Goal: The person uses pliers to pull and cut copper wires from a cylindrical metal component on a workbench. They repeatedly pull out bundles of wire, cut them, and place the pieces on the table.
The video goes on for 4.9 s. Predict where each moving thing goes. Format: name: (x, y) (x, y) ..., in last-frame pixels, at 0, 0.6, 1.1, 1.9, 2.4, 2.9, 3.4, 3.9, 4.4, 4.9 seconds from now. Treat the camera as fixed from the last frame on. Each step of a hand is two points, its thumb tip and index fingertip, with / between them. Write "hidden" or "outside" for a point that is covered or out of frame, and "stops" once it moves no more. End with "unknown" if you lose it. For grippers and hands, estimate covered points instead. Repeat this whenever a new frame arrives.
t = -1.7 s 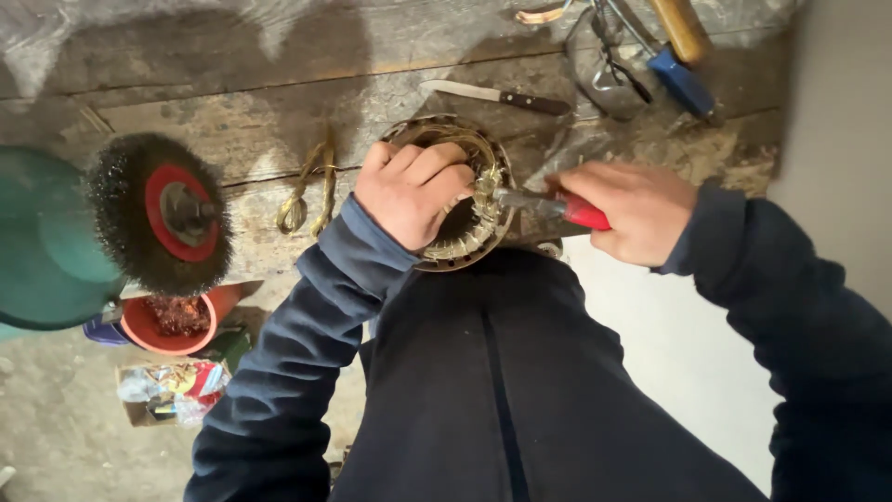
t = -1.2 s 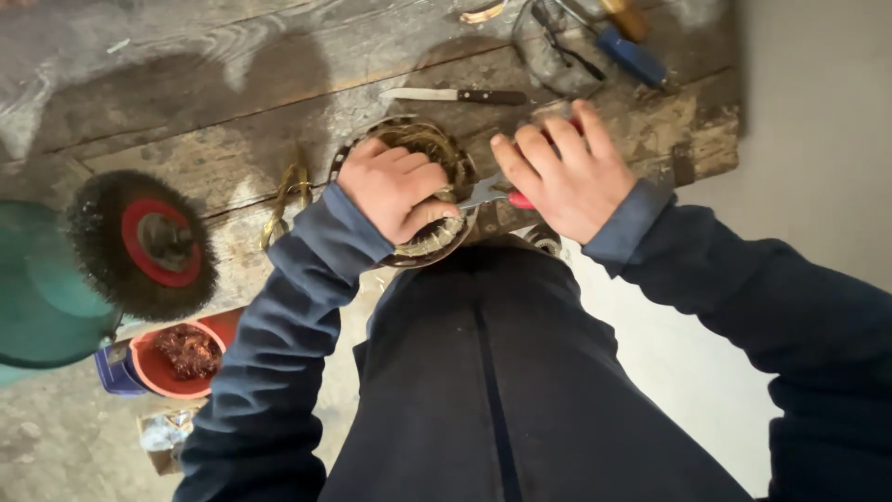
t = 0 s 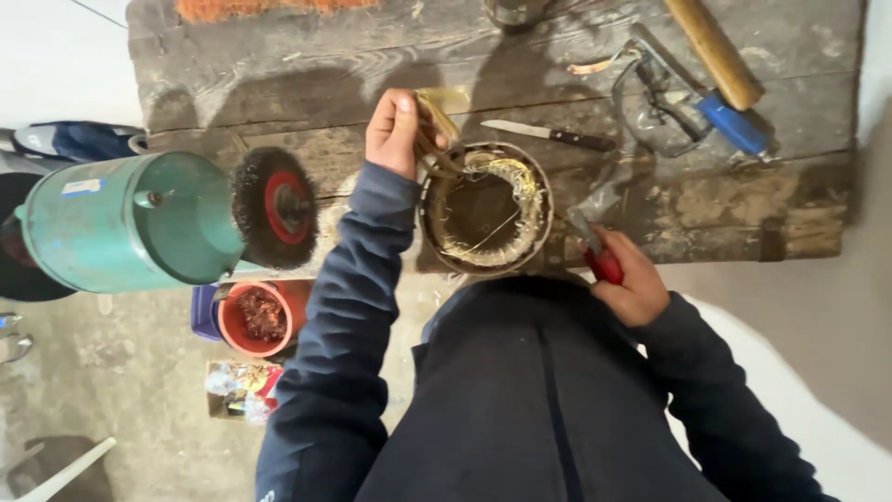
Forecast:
red-handled pliers: (596, 251) (627, 229) (618, 205) (666, 223) (650, 249) (647, 230) (598, 202) (586, 205) (600, 199) (607, 203)
round metal stator with wire windings: (486, 209) (486, 209) (486, 209) (505, 222) (470, 230) (471, 251) stops
bundle of golden copper wire: (435, 123) (505, 102) (457, 186) (598, 149) (598, 149) (514, 120) (495, 162) (500, 166) (497, 180) (475, 157)
left hand: (397, 101)/(414, 113) (512, 120)/(492, 127) (439, 265)/(391, 202) (458, 229)/(439, 176) (469, 217)/(481, 159) (540, 188)/(517, 186) (538, 203)/(530, 199) (538, 201)/(534, 190) (535, 201)/(532, 185) (541, 181)/(557, 176)
right hand: (601, 286)/(594, 228) (620, 271)/(611, 219) (622, 232)/(610, 192) (641, 254)/(639, 217) (639, 269)/(652, 212) (647, 238)/(641, 184) (617, 208)/(597, 155) (607, 200)/(594, 172) (617, 214)/(599, 188) (614, 221)/(582, 184)

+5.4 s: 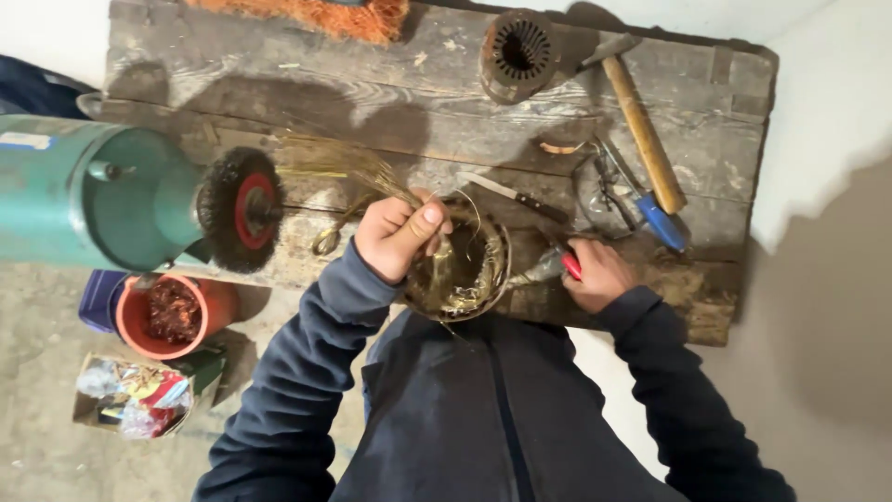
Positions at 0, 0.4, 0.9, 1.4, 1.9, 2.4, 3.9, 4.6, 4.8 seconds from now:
bundle of golden copper wire: (376, 179) (390, 187) (484, 239) (565, 268) (606, 157) (639, 184) (513, 263) (456, 311) (434, 328)
left hand: (435, 210)/(443, 234) (481, 223)/(480, 232) (433, 205)/(437, 203) (526, 220)/(530, 207) (637, 111)/(599, 102) (669, 92)/(656, 82) (510, 275)/(482, 281) (447, 320)/(437, 324) (414, 316)/(420, 341)
right hand: (565, 276)/(568, 244) (569, 259)/(563, 207) (481, 378)/(481, 368) (584, 307)/(533, 132) (597, 217)/(574, 237) (703, 210)/(674, 162) (519, 283)/(536, 267) (463, 320)/(480, 305) (451, 327)/(454, 296)

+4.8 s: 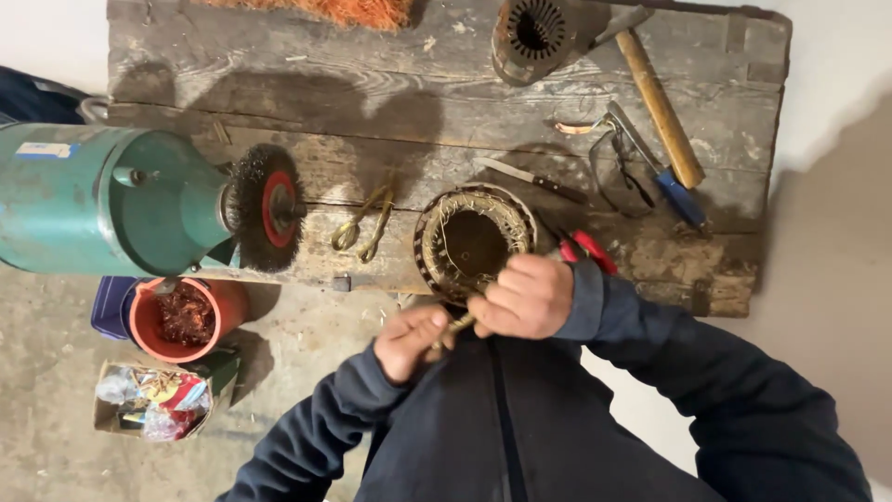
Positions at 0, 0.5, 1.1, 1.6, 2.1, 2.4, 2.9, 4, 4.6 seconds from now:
red-handled pliers: (577, 247) (557, 238) hidden hidden hidden hidden hidden (576, 221) (576, 221)
bundle of golden copper wire: (459, 325) (366, 215) (367, 229) stops
left hand: (435, 313)/(442, 338) (358, 233)/(353, 219) (439, 278)/(452, 251) (478, 296)/(470, 278) (465, 256)/(466, 254) (465, 273)/(471, 255) (471, 269)/(471, 254) (487, 281)/(476, 258) (482, 267)/(476, 256)
right hand: (478, 325)/(480, 294) (552, 242)/(559, 227) (504, 290)/(495, 264) (505, 283)/(504, 273) (505, 287)/(493, 260) (497, 271)/(486, 247) (489, 277)/(483, 243) (465, 258)/(490, 262) (484, 244)/(501, 244)

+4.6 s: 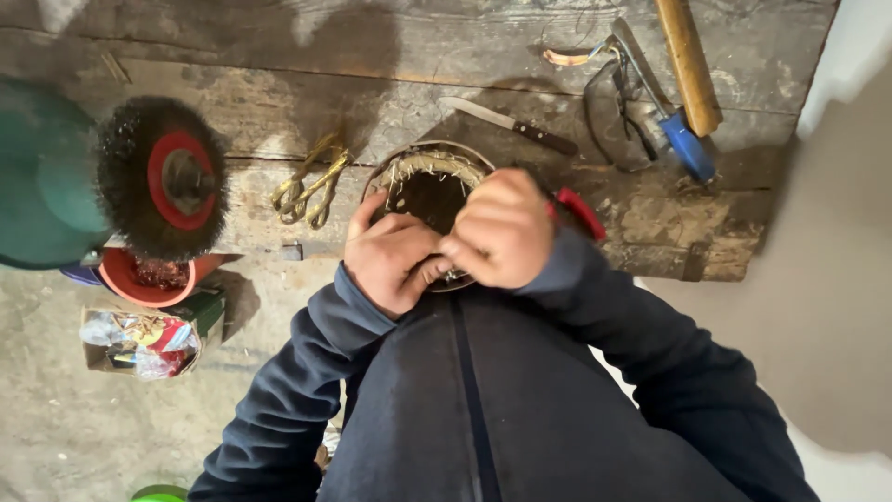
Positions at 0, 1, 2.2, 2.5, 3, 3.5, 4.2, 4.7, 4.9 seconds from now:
red-handled pliers: (574, 209) (558, 211) (619, 191) (598, 231) (574, 235) (567, 227) (563, 228) (553, 226) (550, 228)
round metal stator with wire windings: (432, 212) (435, 219) (426, 218) (419, 227) (420, 229) (416, 228) (425, 226) stops
left hand: (447, 262)/(440, 248) (460, 207)/(447, 208) (465, 263)/(460, 247) (442, 243)/(455, 195) (438, 243)/(458, 202) (435, 236)/(444, 188) (434, 216)/(451, 178) (451, 250)/(474, 181) (459, 230)/(474, 162)
right hand: (448, 242)/(471, 237) (553, 234)/(577, 187) (606, 261)/(593, 173) (607, 288)/(606, 201) (590, 271)/(575, 191) (594, 246)/(578, 183) (595, 248)/(578, 187) (584, 246)/(571, 188) (576, 244)/(568, 190)

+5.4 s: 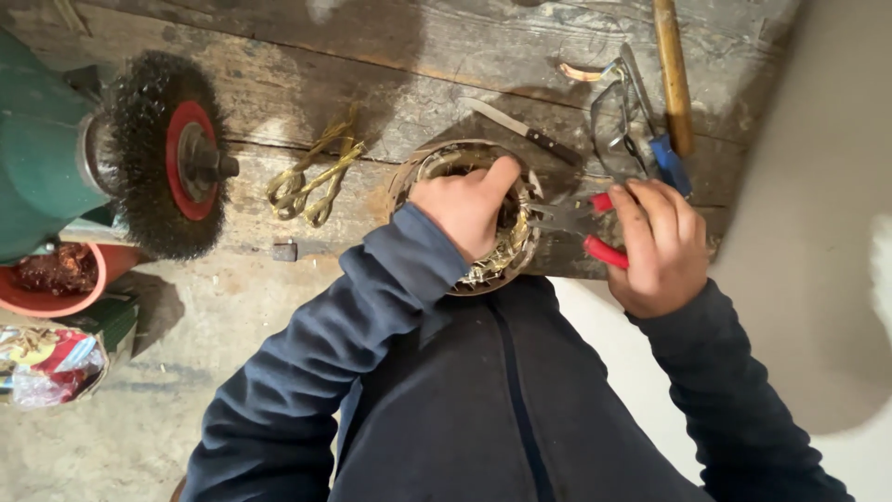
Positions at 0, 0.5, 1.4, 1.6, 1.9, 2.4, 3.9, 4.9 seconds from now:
red-handled pliers: (588, 223) (568, 232) (560, 238) (557, 241) (544, 245) (551, 234) (578, 221) (565, 261)
round metal stator with wire windings: (467, 218) (462, 229) (444, 223) (446, 222) (443, 220) (451, 218) (481, 227) (488, 202)
left hand: (487, 204)/(506, 177) (496, 229)/(501, 217) (499, 232)/(475, 236) (504, 238)/(478, 247) (504, 249)/(479, 257) (504, 248)/(496, 249) (490, 223)/(486, 217) (486, 243)/(495, 232)
right hand: (603, 236)/(615, 188) (597, 234)/(596, 188) (566, 246)/(587, 212) (570, 244)/(585, 215) (540, 244)/(569, 220) (550, 233)/(573, 189) (614, 241)/(591, 169) (576, 267)/(582, 226)

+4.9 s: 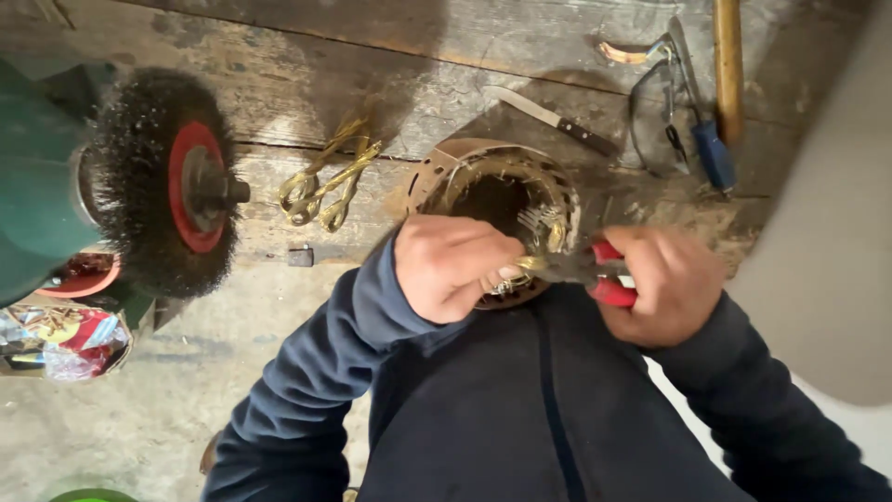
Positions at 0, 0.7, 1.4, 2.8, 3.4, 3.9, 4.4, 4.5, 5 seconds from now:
red-handled pliers: (588, 271) (584, 291) (517, 287) (486, 283) (480, 276) (555, 284) (582, 210) stops
round metal stator with wire windings: (493, 220) (493, 220) (493, 220) (493, 220) (493, 220) (493, 220) (493, 220) (493, 220) (486, 204)
bundle of golden copper wire: (527, 264) (561, 304) (575, 226) (579, 250) (597, 257) (635, 266) (539, 263) (541, 263) (520, 256)
left hand: (503, 264)/(513, 254) (515, 328)/(530, 326) (559, 267)/(567, 261) (552, 255)/(550, 250) (563, 251)/(563, 247) (607, 275)/(592, 274) (528, 300)/(524, 283) (528, 307)/(522, 295) (500, 304)/(498, 292)
right hand: (600, 275)/(609, 234) (598, 325)/(581, 267) (568, 311)/(606, 264) (531, 323)/(546, 299) (519, 322)/(522, 282) (610, 336)/(642, 278) (626, 249)/(657, 208) (597, 276)/(617, 239) (502, 297)/(518, 252)

